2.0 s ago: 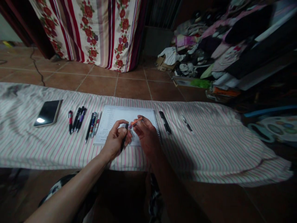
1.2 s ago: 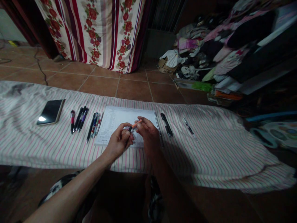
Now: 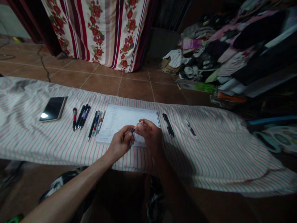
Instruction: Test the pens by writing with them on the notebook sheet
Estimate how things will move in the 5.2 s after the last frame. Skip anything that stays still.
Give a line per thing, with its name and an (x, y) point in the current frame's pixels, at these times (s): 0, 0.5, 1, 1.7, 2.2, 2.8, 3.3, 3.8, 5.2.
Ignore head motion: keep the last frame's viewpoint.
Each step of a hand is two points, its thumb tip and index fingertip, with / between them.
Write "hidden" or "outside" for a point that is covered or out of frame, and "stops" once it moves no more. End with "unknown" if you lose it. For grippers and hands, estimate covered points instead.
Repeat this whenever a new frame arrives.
black pen barrel: (129, 134) (129, 135) (129, 135) (125, 142) (125, 139) (125, 141) (127, 144) (124, 142) (127, 143)
copper pen cap: (139, 125) (138, 126) (137, 127) (135, 126) (135, 128) (135, 134) (136, 137) (136, 130) hidden
left hand: (134, 132)/(135, 129) (134, 133)/(135, 129) (135, 133)/(135, 131) (133, 134)/(134, 132) (132, 134)/(132, 134) (131, 138)/(130, 137) (134, 144)/(130, 141) (132, 137)/(133, 136) (135, 141)/(137, 138)
right hand: (138, 124)/(138, 122) (138, 124)/(138, 123) (136, 125)/(135, 125) (134, 125)/(134, 123) (132, 127)/(133, 123) (134, 133)/(134, 133) (132, 133)/(137, 139) (132, 126)/(133, 127) (136, 127)/(131, 125)

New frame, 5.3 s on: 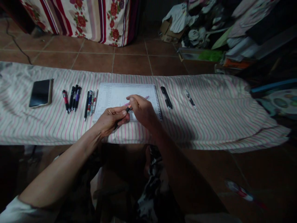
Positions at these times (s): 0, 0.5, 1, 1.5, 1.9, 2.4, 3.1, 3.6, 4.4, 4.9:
black pen barrel: (123, 117) (123, 117) (125, 118) (122, 120) (123, 123) (120, 123) (122, 125) (123, 120) (121, 113) (106, 106)
copper pen cap: hidden (134, 107) (133, 108) (133, 108) (131, 111) (128, 104) (130, 108) (134, 112) (131, 105) (102, 88)
left hand: (130, 112)/(133, 111) (129, 115)/(127, 111) (132, 119)/(133, 114) (131, 115)/(132, 115) (132, 117)/(134, 112) (127, 114)/(130, 111) (130, 116)/(132, 113) (132, 119)/(132, 111) (127, 114)/(126, 99) (105, 97)/(107, 89)
right hand: (131, 99)/(126, 100) (126, 103)/(131, 108) (128, 106)/(133, 109) (133, 106)/(130, 105) (131, 101)/(134, 110) (131, 100)/(127, 99) (131, 104)/(129, 103) (134, 109)/(132, 111) (129, 103)/(128, 106) (122, 111)/(119, 113)

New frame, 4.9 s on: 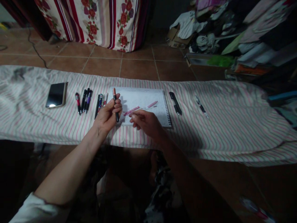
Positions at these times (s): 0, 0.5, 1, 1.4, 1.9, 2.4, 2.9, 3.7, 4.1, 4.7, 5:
black pen barrel: (116, 110) (117, 110) (121, 110) (124, 113) (126, 173) outside hidden outside outside outside outside
copper pen cap: (114, 93) (112, 93) (118, 91) (131, 101) (143, 167) outside hidden outside outside outside outside
left hand: (116, 101)/(119, 94) (115, 102)/(116, 94) (119, 101)/(125, 99) (129, 112)/(131, 114) (134, 179)/(142, 167) outside unknown
right hand: (132, 116)/(129, 117) (120, 124)/(121, 123) (122, 123)/(122, 125) (139, 113)/(136, 115) (146, 164)/(143, 161) unknown

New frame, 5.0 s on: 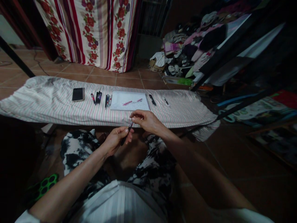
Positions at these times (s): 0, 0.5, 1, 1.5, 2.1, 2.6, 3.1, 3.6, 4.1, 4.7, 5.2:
left hand: (130, 130)/(133, 132) (131, 128)/(133, 129) (132, 128)/(135, 131) (131, 129)/(133, 131) (132, 129)/(134, 132) (132, 130)/(134, 131) (132, 130)/(134, 131) (131, 130)/(133, 131) (132, 130)/(134, 132) (131, 129)/(133, 130) (132, 127)/(132, 126)
right hand: (132, 119)/(130, 119) (132, 115)/(131, 117) (132, 116)/(133, 118) (132, 117)/(133, 119) (135, 118)/(134, 119) (134, 118)/(133, 119) (133, 117)/(136, 121) (134, 119)/(133, 120) (133, 119)/(135, 120) (136, 118)/(131, 117) (135, 120)/(131, 120)

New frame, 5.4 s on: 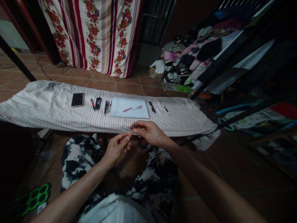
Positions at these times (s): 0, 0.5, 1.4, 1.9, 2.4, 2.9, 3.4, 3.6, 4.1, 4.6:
black pen barrel: (126, 143) (127, 143) (126, 142) (123, 143) (120, 128) (125, 135) (125, 136) (126, 134) stops
copper pen cap: (132, 132) (133, 130) (132, 130) (140, 128) (139, 128) (138, 138) (137, 137) (138, 137) (139, 136) (137, 138)
left hand: (130, 137)/(132, 136) (130, 137)/(131, 137) (129, 137)/(130, 136) (128, 135)/(131, 131) (123, 122)/(123, 111) (128, 127)/(130, 120) (131, 126)/(131, 119) stops
right hand: (134, 131)/(130, 130) (136, 129)/(132, 128) (135, 126)/(132, 124) (139, 122)/(138, 124) (138, 121)/(137, 122) (138, 126)/(126, 121) (136, 124)/(128, 123) (135, 123)/(128, 122) (137, 124)/(130, 121) (137, 126)/(129, 122)

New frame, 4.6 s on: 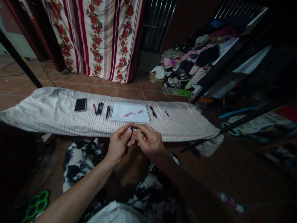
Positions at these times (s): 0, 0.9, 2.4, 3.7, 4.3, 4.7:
black pen barrel: (129, 139) (126, 137) (128, 141) (124, 148) (126, 151) (126, 151)
copper pen cap: (138, 143) (136, 160) hidden (141, 144) (136, 136) (138, 134)
left hand: (133, 130)/(133, 124) (128, 128)/(126, 124) (130, 130)/(131, 125) (129, 141)/(129, 134) (131, 143)/(133, 136) (131, 143)/(132, 136)
right hand: (137, 131)/(130, 127) (127, 148)/(127, 149) (127, 147)/(126, 155) (142, 141)/(141, 138) (139, 135)/(137, 134) (139, 136)/(137, 131)

